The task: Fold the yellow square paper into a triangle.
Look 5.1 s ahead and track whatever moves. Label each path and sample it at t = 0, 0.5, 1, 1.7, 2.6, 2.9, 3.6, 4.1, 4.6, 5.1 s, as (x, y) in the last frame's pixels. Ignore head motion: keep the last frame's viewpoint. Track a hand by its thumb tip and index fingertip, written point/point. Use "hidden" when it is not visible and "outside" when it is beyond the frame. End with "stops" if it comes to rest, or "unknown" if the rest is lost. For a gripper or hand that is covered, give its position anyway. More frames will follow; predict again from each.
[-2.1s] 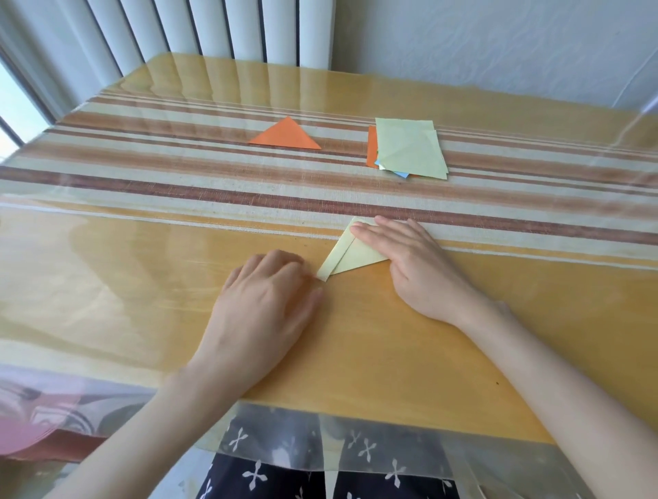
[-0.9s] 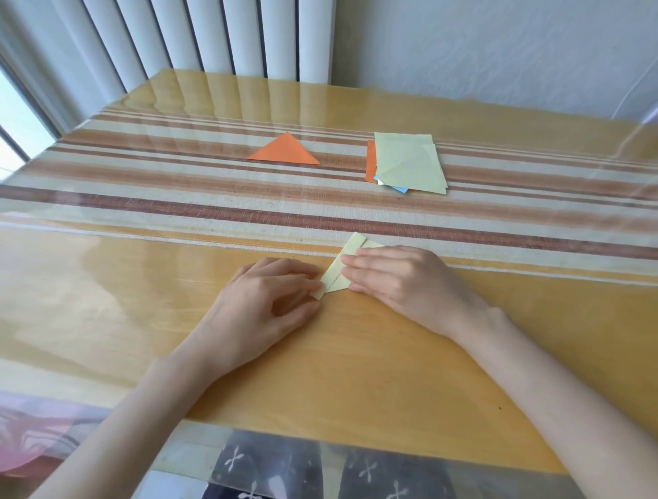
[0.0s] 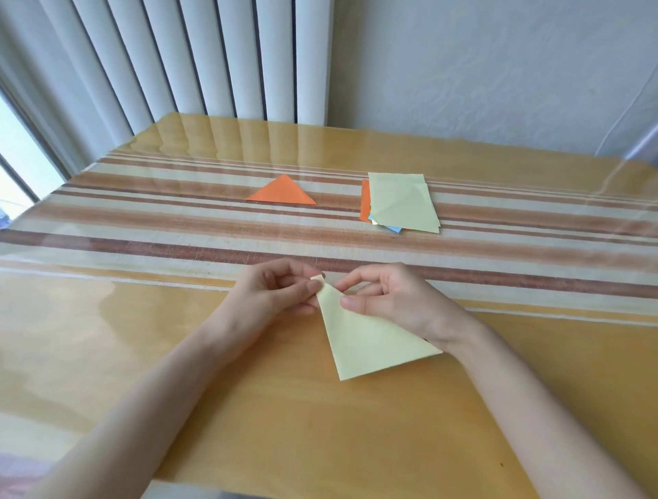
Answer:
yellow paper folded into a triangle: (367, 335) (363, 336) (370, 340) (371, 311) (375, 321) (368, 319) (360, 315) (346, 308) (354, 309) (353, 306)
left hand: (318, 284)/(323, 282) (326, 279)/(317, 281) (318, 296)/(318, 299) (316, 276)/(319, 281) (326, 326)/(315, 302) (322, 309)/(313, 289) (317, 298)/(314, 286) (304, 293)/(306, 289) (301, 274)/(287, 286) (292, 271)/(297, 279)
right hand: (339, 301)/(328, 291) (337, 298)/(319, 280) (340, 304)/(321, 284) (358, 284)/(362, 285) (349, 304)/(342, 292) (343, 287)/(345, 290) (345, 268)/(352, 276) (337, 290)/(335, 281) (341, 274)/(331, 265) (342, 274)/(334, 265)

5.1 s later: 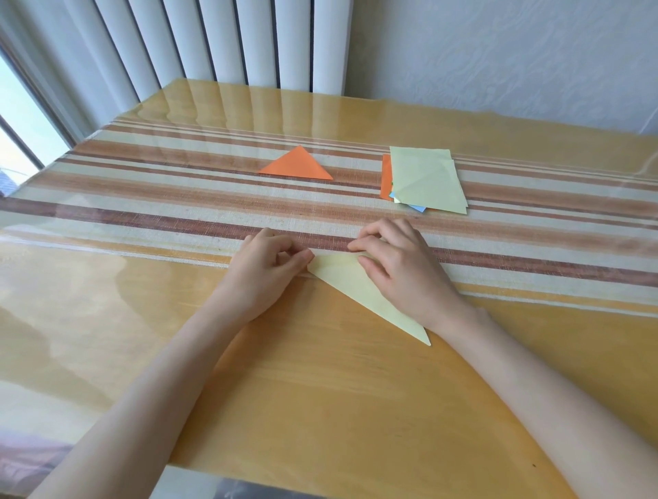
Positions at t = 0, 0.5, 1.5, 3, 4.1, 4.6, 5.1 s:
yellow paper folded into a triangle: (372, 290) (380, 285) (379, 305) (379, 311) (371, 297) (342, 275) (372, 290)
left hand: (308, 250)/(313, 259) (301, 249)/(311, 258) (294, 295)/(321, 268) (293, 290)/(301, 272) (324, 249)/(314, 258) (303, 251)/(303, 256) (311, 257)/(319, 253)
right hand: (361, 255)/(353, 246) (387, 265)/(380, 259) (314, 251)/(313, 253) (330, 244)/(316, 249) (362, 272)/(363, 268) (311, 328)/(325, 309) (382, 259)/(378, 247)

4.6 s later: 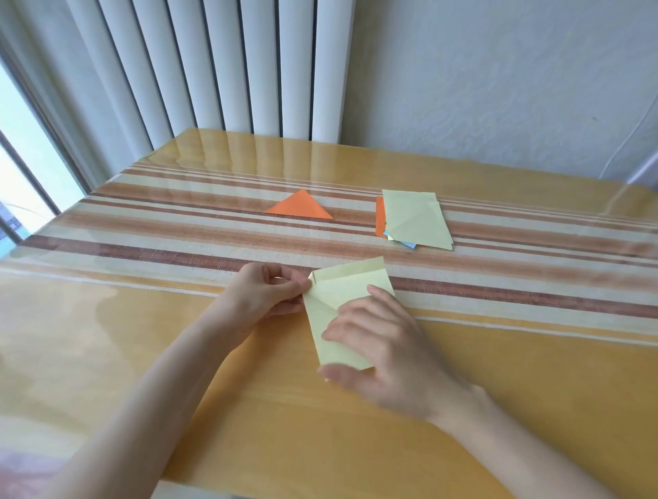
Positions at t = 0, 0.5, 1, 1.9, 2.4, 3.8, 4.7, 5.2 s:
yellow paper folded into a triangle: (344, 305) (372, 318) (377, 314) (382, 322) (382, 324) (387, 319) (380, 331) (372, 331)
left hand: (309, 283)/(309, 288) (316, 289)/(323, 285) (327, 284)/(323, 287) (309, 291)/(330, 291) (328, 295)/(325, 280) (325, 296)/(328, 289) (326, 301)/(331, 292) (323, 288)/(328, 287)
right hand: (320, 352)/(330, 335) (380, 290)/(376, 279) (394, 291)/(373, 286) (375, 293)/(377, 296) (379, 283)/(368, 294) (381, 285)/(383, 278) (380, 286)/(380, 279) (360, 307)/(361, 277)

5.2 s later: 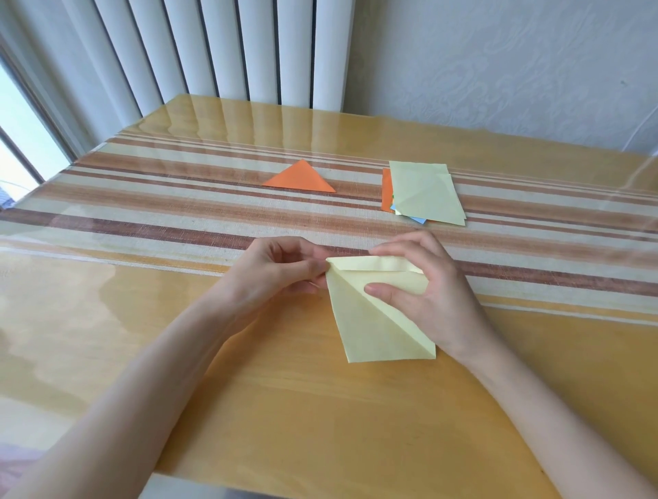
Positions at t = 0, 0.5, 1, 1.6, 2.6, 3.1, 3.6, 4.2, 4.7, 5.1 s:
yellow paper folded into a triangle: (378, 314) (379, 318) (376, 328) (384, 335) (370, 354) (372, 356) (384, 351) (385, 300) (388, 295) (388, 303)
left hand: (326, 266)/(331, 266) (328, 271)/(336, 270) (339, 268)/(338, 279) (340, 277)/(338, 287) (341, 278)/(339, 296) (340, 282)/(340, 294) (341, 280)/(341, 295) (324, 270)/(327, 261) (324, 272)/(328, 270) (328, 279)/(326, 270)
right hand: (366, 287)/(367, 255) (378, 260)/(374, 272) (381, 260)/(375, 280) (364, 272)/(359, 277) (341, 275)/(344, 281) (342, 276)/(350, 289) (340, 279)/(344, 285) (390, 265)/(390, 253) (402, 260)/(390, 261) (416, 249)/(393, 254)

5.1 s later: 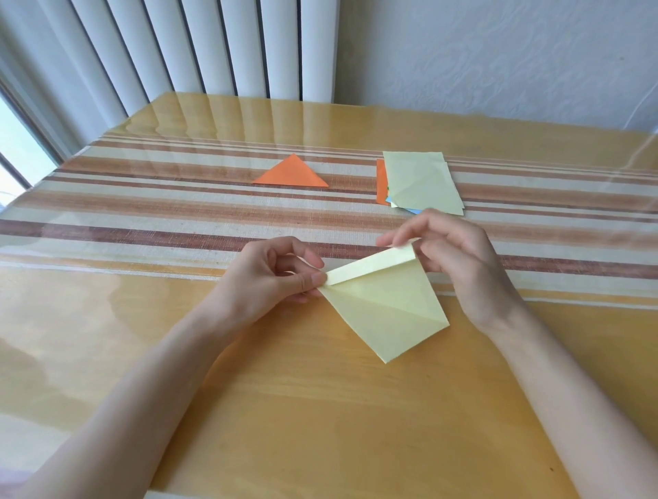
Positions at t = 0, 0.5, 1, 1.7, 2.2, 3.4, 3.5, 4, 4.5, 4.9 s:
yellow paper folded into a triangle: (386, 300) (378, 302) (379, 311) (394, 290) (385, 281) (406, 293) stops
left hand: (323, 278)/(320, 268) (323, 278)/(309, 267) (316, 277)/(313, 269) (322, 269)/(314, 253) (329, 293)/(333, 294) (338, 344)/(336, 291) (336, 344)/(338, 292) (341, 345)/(358, 297) (358, 350)/(360, 292) (358, 352)/(381, 298)
right hand: (413, 243)/(389, 249) (378, 272)/(372, 257) (385, 262)/(381, 278) (413, 224)/(392, 239) (362, 302)/(348, 287) (349, 332)/(340, 270) (350, 332)/(341, 273) (444, 367)/(432, 293) (369, 287)/(373, 244) (420, 362)/(405, 299)

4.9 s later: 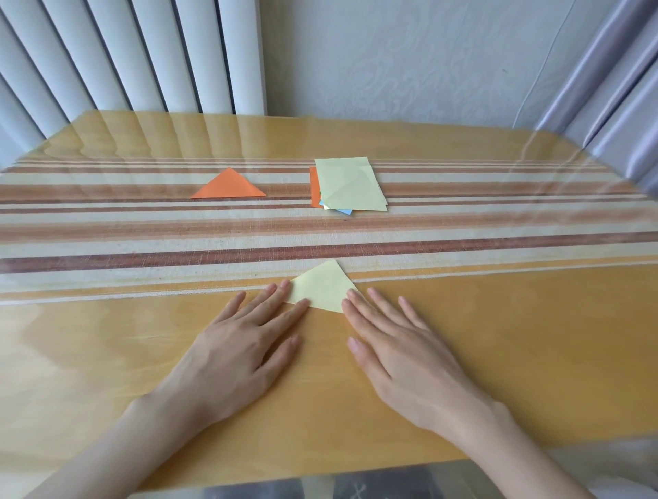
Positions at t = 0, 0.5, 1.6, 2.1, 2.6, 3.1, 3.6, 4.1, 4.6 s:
yellow paper folded into a triangle: (327, 289) (328, 285) (232, 191) stops
yellow square paper: (349, 184) (349, 184) (349, 184) (349, 184) (348, 193) (349, 233) (346, 300) (338, 315) (327, 319)
left hand: (297, 337)/(317, 290) (287, 292)/(284, 296) (196, 212)/(206, 215) (233, 213)/(225, 185) (279, 237)/(283, 238) (306, 281)/(315, 262) (300, 333)/(301, 318) (338, 355)/(310, 307) (311, 356)/(315, 339)
right hand: (348, 336)/(336, 288) (362, 303)/(367, 311) (255, 202)/(256, 209) (250, 201)/(264, 185) (350, 213)/(346, 197) (334, 263)/(344, 264) (332, 359)/(331, 328) (371, 353)/(354, 299) (358, 378)/(331, 307)

